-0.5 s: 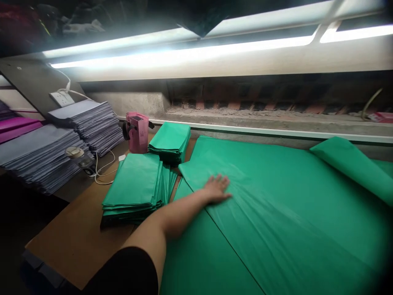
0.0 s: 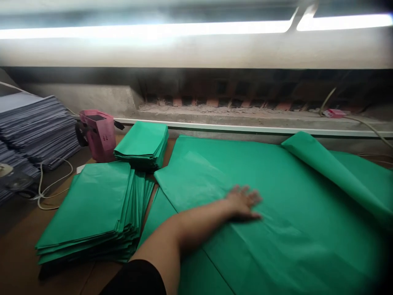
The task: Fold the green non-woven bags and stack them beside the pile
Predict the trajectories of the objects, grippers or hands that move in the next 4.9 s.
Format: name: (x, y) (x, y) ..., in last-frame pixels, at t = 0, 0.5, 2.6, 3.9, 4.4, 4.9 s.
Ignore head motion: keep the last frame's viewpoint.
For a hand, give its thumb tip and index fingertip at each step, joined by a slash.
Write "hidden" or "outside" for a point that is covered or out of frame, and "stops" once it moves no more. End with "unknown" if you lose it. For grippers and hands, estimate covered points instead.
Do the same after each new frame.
green non-woven bag: (258, 234) (280, 273) outside outside (247, 267) (238, 291)
left hand: (260, 214)/(257, 194) (231, 247)/(234, 218) outside outside/(196, 235) (190, 270)/(179, 218) outside/(169, 241)

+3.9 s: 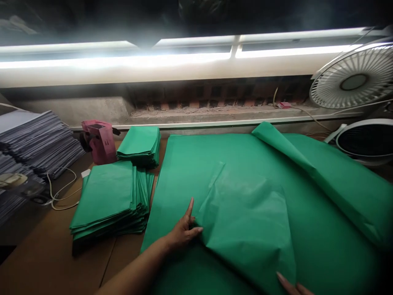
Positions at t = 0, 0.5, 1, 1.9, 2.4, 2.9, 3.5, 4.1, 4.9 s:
green non-woven bag: (247, 225) (223, 208) (219, 224) (213, 205) (216, 204) (211, 200) (208, 202) (205, 210) (201, 210)
left hand: (202, 231)/(191, 202) (188, 214)/(178, 190) (182, 230)/(172, 209) (176, 211)/(169, 194) (194, 210)/(193, 193) (178, 229)/(165, 205) (202, 256)/(206, 225) (184, 174)/(177, 164) (200, 166)/(198, 159)

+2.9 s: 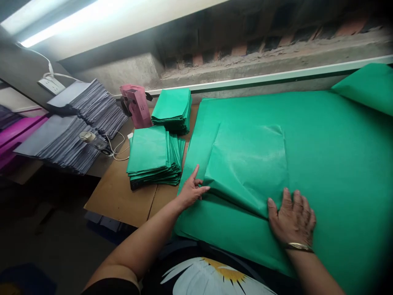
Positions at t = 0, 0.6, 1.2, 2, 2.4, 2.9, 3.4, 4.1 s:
green non-woven bag: (249, 168) (244, 170) (237, 178) (232, 178) (236, 179) (235, 184) (238, 177) (240, 178)
left hand: (209, 188)/(197, 167) (231, 213)/(239, 190) (217, 140)/(210, 130) (237, 133)/(235, 126) (240, 134)/(235, 125) unknown
right hand: (273, 200)/(289, 190) (273, 206)/(281, 194) (279, 137)/(283, 140) (278, 143)/(287, 137) (268, 140)/(276, 133) (244, 149)/(252, 141) (176, 200)/(178, 180) (259, 227)/(268, 203)

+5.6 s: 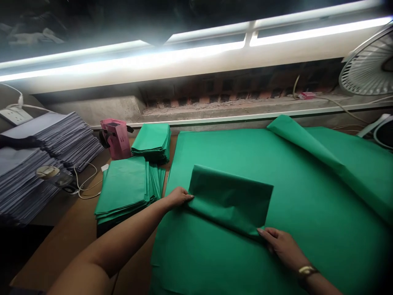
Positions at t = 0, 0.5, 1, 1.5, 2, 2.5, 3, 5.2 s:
green non-woven bag: (228, 199) (223, 204) (224, 204) (224, 206) (222, 210) (223, 205) (224, 208) (116, 190)
left hand: (194, 197)/(185, 201) (191, 192)/(186, 195) (212, 188)/(213, 176) (212, 187)/(212, 174) (209, 179)/(207, 166) (207, 179)/(207, 167) (211, 184)/(211, 173) (196, 186)/(184, 167)
right hand: (257, 228)/(269, 244) (258, 221)/(266, 231) (250, 220)/(250, 213) (250, 230)/(265, 218) (235, 184)/(237, 185) (208, 187)/(210, 178) (234, 185)/(244, 179) unknown

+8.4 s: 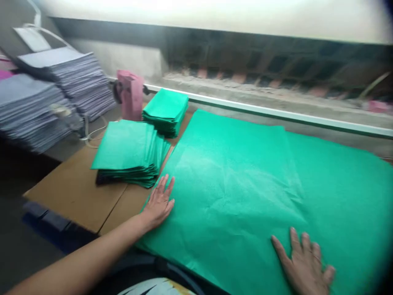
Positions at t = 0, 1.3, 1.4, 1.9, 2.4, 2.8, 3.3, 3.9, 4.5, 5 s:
green non-woven bag: (233, 201) (225, 192) (224, 195) (203, 188) (198, 189) (204, 184) (203, 186) (195, 203) (221, 183) (216, 177)
left hand: (169, 201)/(172, 180) (180, 201)/(177, 182) (180, 201)/(177, 182) (173, 188)/(171, 191) (166, 191)/(167, 194) (166, 189)/(167, 194) (163, 192)/(170, 181) (168, 188)/(183, 181) (181, 187)/(172, 193) (183, 177)/(183, 168)
right hand: (285, 236)/(301, 228) (240, 236)/(243, 239) (212, 224)/(216, 229) (161, 222)/(163, 225) (212, 223)/(216, 202) (222, 159)/(225, 148) (200, 269)/(188, 237) (230, 266)/(218, 248) (271, 179)/(252, 190) (242, 201)/(250, 215)

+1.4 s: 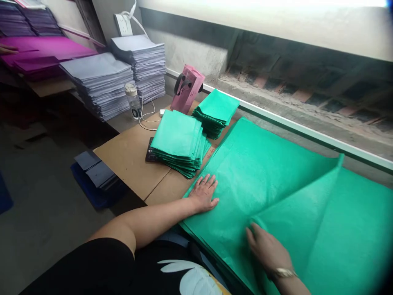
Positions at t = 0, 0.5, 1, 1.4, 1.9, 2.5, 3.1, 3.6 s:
green non-woven bag: (270, 209) (249, 195) (242, 194) (242, 191) (245, 194) (237, 207) (270, 197) (259, 189)
left hand: (219, 200)/(217, 181) (213, 186)/(212, 187) (206, 186)/(208, 189) (207, 184)/(208, 189) (203, 186)/(211, 178) (212, 184)/(228, 183) (227, 187)/(215, 189) (225, 179)/(224, 170)
right hand: (249, 231)/(250, 237) (201, 212)/(201, 215) (253, 231)/(261, 213) (262, 173)/(267, 163) (232, 267)/(224, 235) (265, 276)/(252, 255) (333, 211)/(298, 214) (286, 221)/(291, 237)

